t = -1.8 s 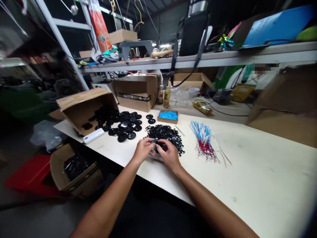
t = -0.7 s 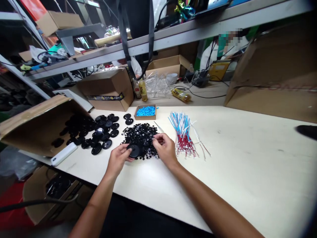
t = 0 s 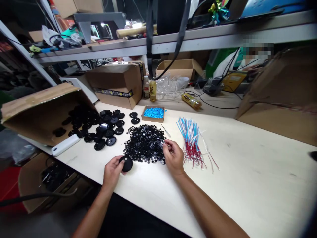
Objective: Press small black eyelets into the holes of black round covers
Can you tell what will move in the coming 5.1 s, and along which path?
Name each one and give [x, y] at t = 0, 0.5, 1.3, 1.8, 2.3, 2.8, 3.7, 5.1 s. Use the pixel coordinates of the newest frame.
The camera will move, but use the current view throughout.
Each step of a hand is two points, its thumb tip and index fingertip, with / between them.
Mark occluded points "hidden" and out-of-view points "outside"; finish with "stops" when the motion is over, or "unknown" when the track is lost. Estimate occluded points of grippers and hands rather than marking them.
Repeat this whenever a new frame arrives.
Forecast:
black round cover: [126, 163] [124, 166] [119, 169] [120, 167] [119, 167] [122, 167] [124, 167] [124, 167]
left hand: [125, 160]/[125, 158] [121, 162]/[123, 160] [116, 164]/[120, 161] [116, 162]/[121, 160] [117, 162]/[122, 160] [120, 161]/[124, 161] [123, 162]/[126, 161] [124, 161]/[127, 161]
right hand: [164, 144]/[164, 141] [147, 147]/[146, 141] [141, 139]/[140, 140] [134, 141]/[132, 143] [139, 137]/[140, 137] [139, 146]/[138, 143] [138, 141]/[142, 138] [137, 132]/[139, 130]

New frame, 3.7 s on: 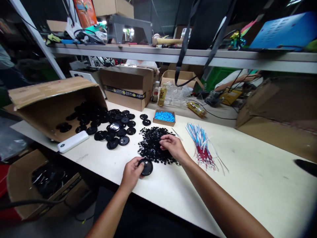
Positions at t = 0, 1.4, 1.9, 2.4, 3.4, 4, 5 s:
small black eyelet: hidden hidden hidden hidden [169, 166] [164, 168] [170, 174]
right hand: [160, 142]/[162, 139] [162, 133]/[162, 130] unknown

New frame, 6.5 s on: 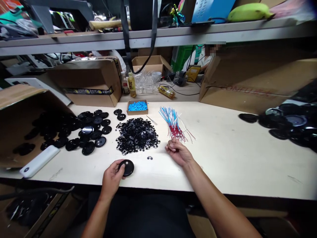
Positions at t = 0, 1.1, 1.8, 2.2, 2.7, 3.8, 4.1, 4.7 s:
small black eyelet: [151, 158] [151, 158] [151, 158] [151, 158] [151, 158] [156, 150] [171, 138] [142, 168]
right hand: [171, 146]/[175, 144] [172, 145]/[176, 143] [170, 149]/[172, 132] [188, 137]/[178, 131] [172, 144]/[168, 148] [158, 151]/[157, 150] [173, 140]/[173, 139] [141, 169]/[141, 164]

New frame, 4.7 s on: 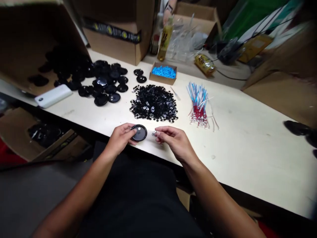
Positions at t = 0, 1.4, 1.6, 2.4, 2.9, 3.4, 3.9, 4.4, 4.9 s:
small black eyelet: [155, 134] [141, 133] [139, 133] [138, 133] [138, 131] hidden hidden hidden hidden
left hand: [139, 129]/[138, 128] [139, 136]/[139, 136] [139, 135]/[139, 136] [139, 136]/[139, 135] [139, 134]/[140, 136] [138, 132]/[140, 135] [138, 132]/[141, 135] [138, 132]/[138, 137] [138, 133]/[138, 138]
right hand: [156, 133]/[156, 130] [142, 133]/[143, 130] [142, 133]/[142, 131] [141, 133]/[139, 131] [141, 133]/[139, 130] [141, 133]/[138, 128] [142, 134]/[139, 128] [141, 135]/[138, 130] [143, 136]/[139, 131]

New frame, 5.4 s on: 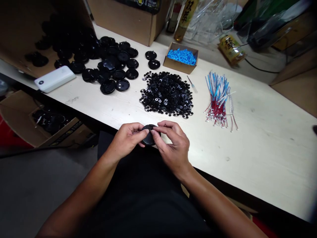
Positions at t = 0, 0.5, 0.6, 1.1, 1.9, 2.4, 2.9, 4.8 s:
black round cover: [150, 135] [151, 136] [151, 137] [151, 137] [151, 139] [153, 141] [152, 141] hidden
left hand: [152, 131]/[150, 136] [153, 133]/[151, 138] [153, 133]/[151, 138] [153, 133]/[151, 139] [154, 135]/[150, 141] [154, 138]/[150, 145] [152, 137]/[150, 143] unknown
right hand: [156, 132]/[154, 129] [151, 132]/[153, 127] [152, 132]/[152, 128] [152, 131]/[153, 134] stops

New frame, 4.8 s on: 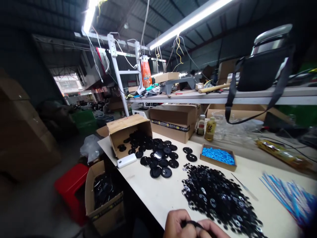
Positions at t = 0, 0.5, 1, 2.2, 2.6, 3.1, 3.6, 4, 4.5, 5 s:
black round cover: hidden hidden [195, 237] outside outside outside outside outside outside outside

